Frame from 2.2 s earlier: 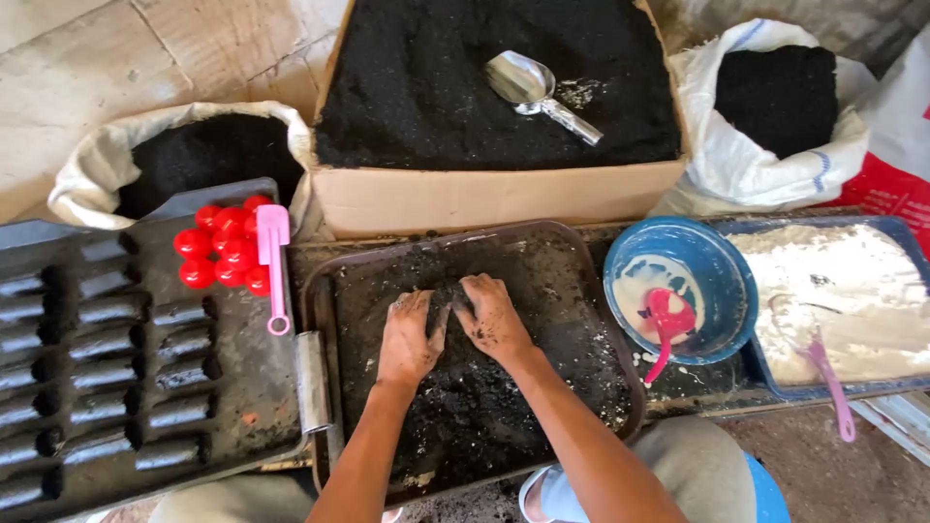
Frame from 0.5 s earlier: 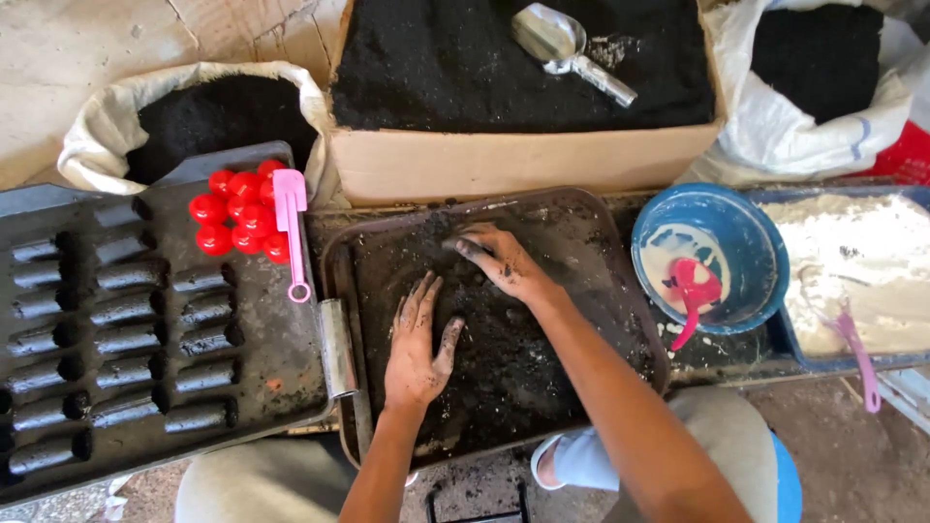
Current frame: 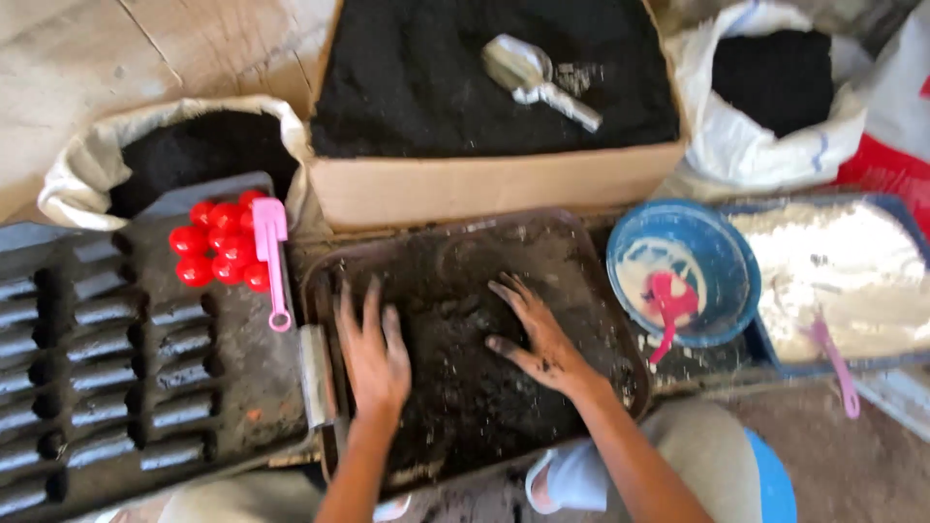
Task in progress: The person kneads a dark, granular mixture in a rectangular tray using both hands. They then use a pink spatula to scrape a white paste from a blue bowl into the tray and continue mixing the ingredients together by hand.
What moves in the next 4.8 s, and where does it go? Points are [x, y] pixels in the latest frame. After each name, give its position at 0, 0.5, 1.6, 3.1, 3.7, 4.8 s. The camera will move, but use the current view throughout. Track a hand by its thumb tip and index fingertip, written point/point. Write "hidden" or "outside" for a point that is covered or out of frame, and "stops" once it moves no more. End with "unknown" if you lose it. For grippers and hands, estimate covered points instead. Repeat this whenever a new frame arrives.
dark granular mixture: [453, 349] [467, 331] [453, 349] [454, 361] [457, 365] [436, 354]
left hand: [387, 313]/[379, 281] [448, 261]/[453, 248] [455, 320]/[448, 315] [459, 310]/[457, 309] [439, 313]/[422, 289] [371, 372]/[380, 363]
right hand: [484, 343]/[489, 285] [497, 333]/[495, 288] [463, 346]/[465, 315] [467, 369]/[464, 308] [455, 352]/[464, 305] [460, 353]/[469, 308]

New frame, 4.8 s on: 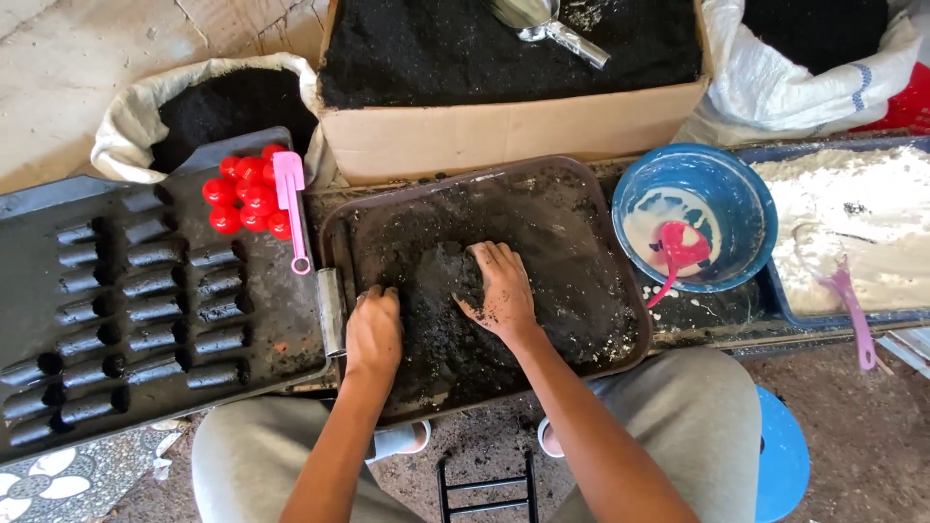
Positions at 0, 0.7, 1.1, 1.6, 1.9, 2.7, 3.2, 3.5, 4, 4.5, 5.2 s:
dark granular mixture: [440, 298] [439, 304] [444, 293] [459, 296] [461, 294] [459, 294] [456, 299] [455, 306] [457, 301] [452, 307] [451, 291]
left hand: [383, 314]/[392, 307] [419, 270]/[413, 265] [443, 257]/[447, 246] [484, 293]/[451, 245] [457, 243]/[451, 250] [457, 282]/[440, 245] [424, 283]/[414, 256] [451, 276]/[440, 243] [443, 264]/[444, 263] [446, 320]/[425, 267] [407, 273]/[406, 247]
right hand: [460, 294]/[468, 252] [461, 295]/[471, 255] [468, 293]/[475, 258] [464, 300]/[471, 253] [453, 291]/[464, 255] [480, 281]/[475, 246] [481, 262]/[480, 248] [463, 281]/[469, 267] [478, 265]/[468, 260] [476, 308]/[474, 282] [435, 332]/[419, 288]

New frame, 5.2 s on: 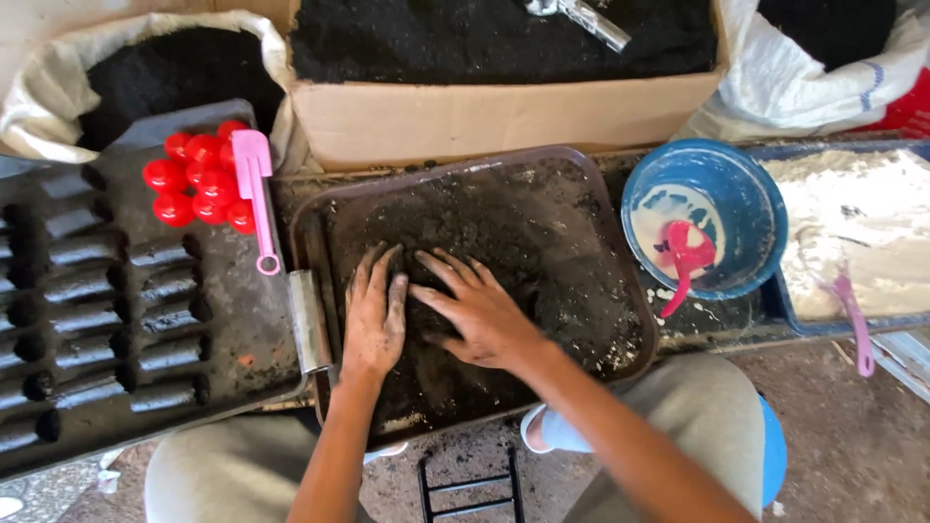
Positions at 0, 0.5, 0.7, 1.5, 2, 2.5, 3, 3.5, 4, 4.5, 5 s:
left hand: [401, 278]/[399, 248] [403, 257]/[399, 235] [404, 258]/[402, 236] [394, 261]/[399, 240] [399, 259]/[402, 242] [399, 259]/[400, 242] [405, 261]/[400, 246] [405, 259]/[402, 246] [402, 263]/[399, 249] [451, 288]/[400, 229] [437, 248]/[428, 240]
right hand: [431, 343]/[414, 295] [537, 392]/[494, 322] [478, 394]/[441, 312] [509, 388]/[471, 304] [490, 304]/[468, 254] [481, 282]/[477, 262] [528, 348]/[524, 275] [520, 301]/[515, 263] [505, 282]/[500, 247] [454, 314]/[439, 215] [435, 284]/[438, 248]

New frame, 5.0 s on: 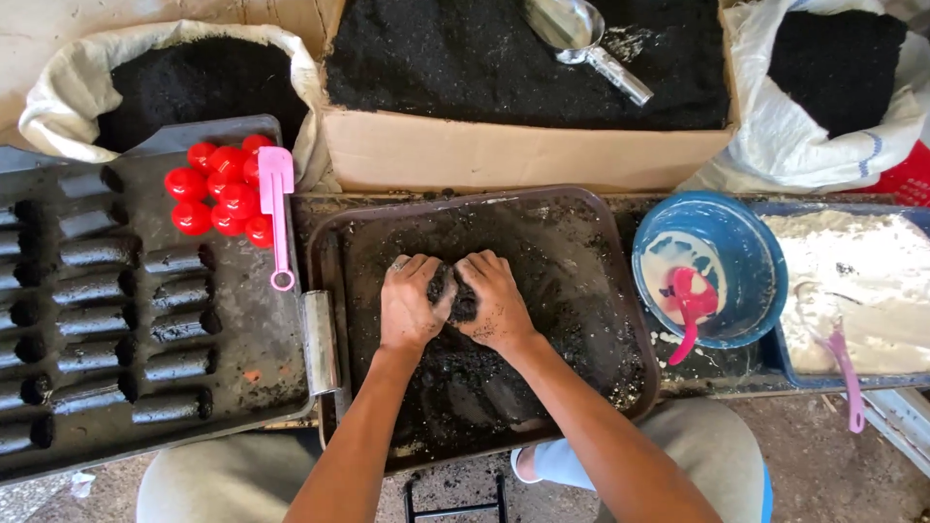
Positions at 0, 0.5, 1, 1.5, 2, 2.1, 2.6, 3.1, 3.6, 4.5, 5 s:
dark granular mixture: [455, 317] [461, 322] [462, 327] [462, 311] [462, 322] [462, 329] [472, 336] [466, 326] [479, 333] [460, 319] [475, 340]
left hand: [451, 275]/[443, 266] [451, 265]/[439, 261] [457, 268]/[436, 230] [455, 260]/[455, 262] [456, 283]/[445, 254] [451, 304]/[441, 260] [450, 351]/[440, 289] [440, 347]/[443, 293] [479, 316]/[458, 254] [454, 301]/[443, 260] [477, 337]/[443, 276]
right hand: [447, 311]/[453, 275] [456, 312]/[457, 282] [459, 286]/[480, 230] [467, 270]/[469, 254] [476, 273]/[472, 245] [475, 288]/[475, 258] [496, 351]/[496, 311] [485, 328]/[483, 314] [488, 291]/[489, 254] [474, 247]/[472, 265] [497, 343]/[499, 281]

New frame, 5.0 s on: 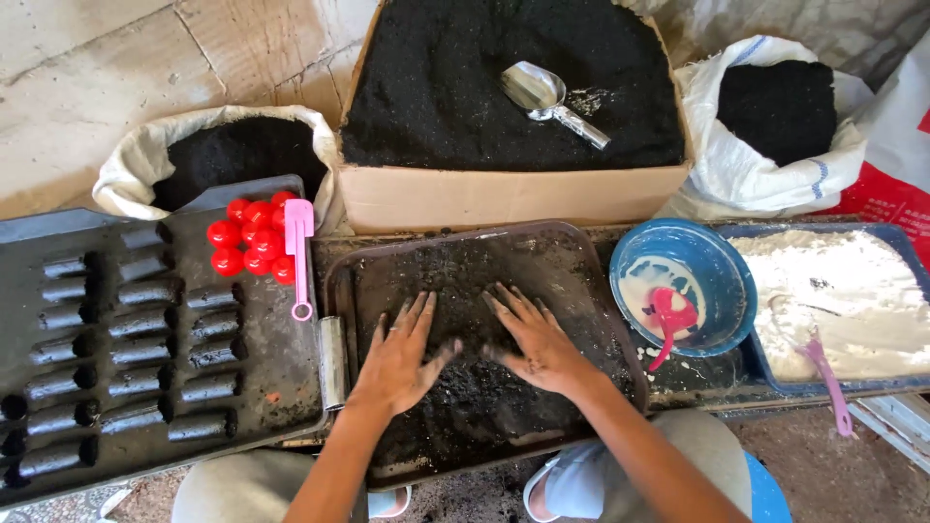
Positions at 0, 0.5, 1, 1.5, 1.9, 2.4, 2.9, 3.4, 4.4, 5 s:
left hand: [465, 346]/[436, 297] [445, 364]/[451, 325] [442, 343]/[443, 306] [447, 340]/[438, 298] [440, 389]/[442, 306] [435, 364]/[427, 307] [437, 369]/[435, 313] [429, 300]/[402, 264] [454, 293]/[442, 284] [435, 255]/[421, 239]
right hand: [485, 353]/[485, 301] [472, 334]/[467, 315] [466, 319]/[465, 303] [483, 345]/[480, 300] [478, 390]/[467, 307] [468, 349]/[462, 296] [461, 344]/[455, 289] [501, 313]/[506, 270] [462, 298]/[461, 291] [493, 255]/[495, 239]

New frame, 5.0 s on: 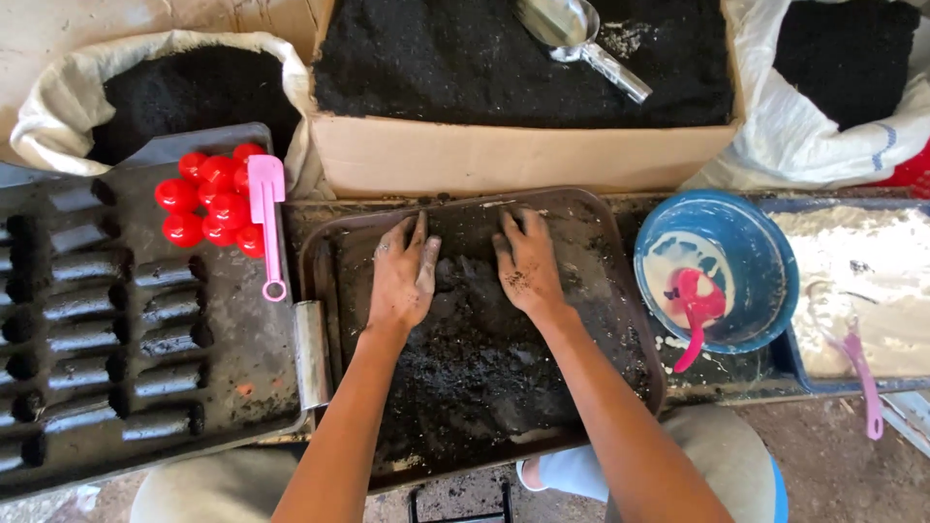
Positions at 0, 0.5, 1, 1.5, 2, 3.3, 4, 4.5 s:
dark granular mixture: [468, 337] [457, 338] [456, 334] [462, 344] [470, 335] [480, 361] stops
blue bowl: [716, 272] [716, 272] [716, 272] [716, 272] [716, 272] [623, 243] [478, 252] [463, 268]
dark pink spoon-shaped spatula: [696, 309] [696, 309] [696, 309] [696, 309] [696, 309] [696, 309] [497, 326] [477, 352]
left hand: [431, 236]/[414, 215] [472, 285]/[458, 263] [450, 272]/[445, 280] [463, 315]/[434, 263] [481, 309]/[449, 276] [543, 254]/[523, 250] [424, 324]/[388, 299] [397, 292]/[381, 270]
right hand: [499, 233]/[501, 213] [455, 319]/[454, 259] [458, 292]/[461, 273] [465, 338]/[482, 269] [485, 348]/[503, 279] [620, 374]/[563, 344] [498, 344]/[520, 335] [532, 352]/[548, 345]

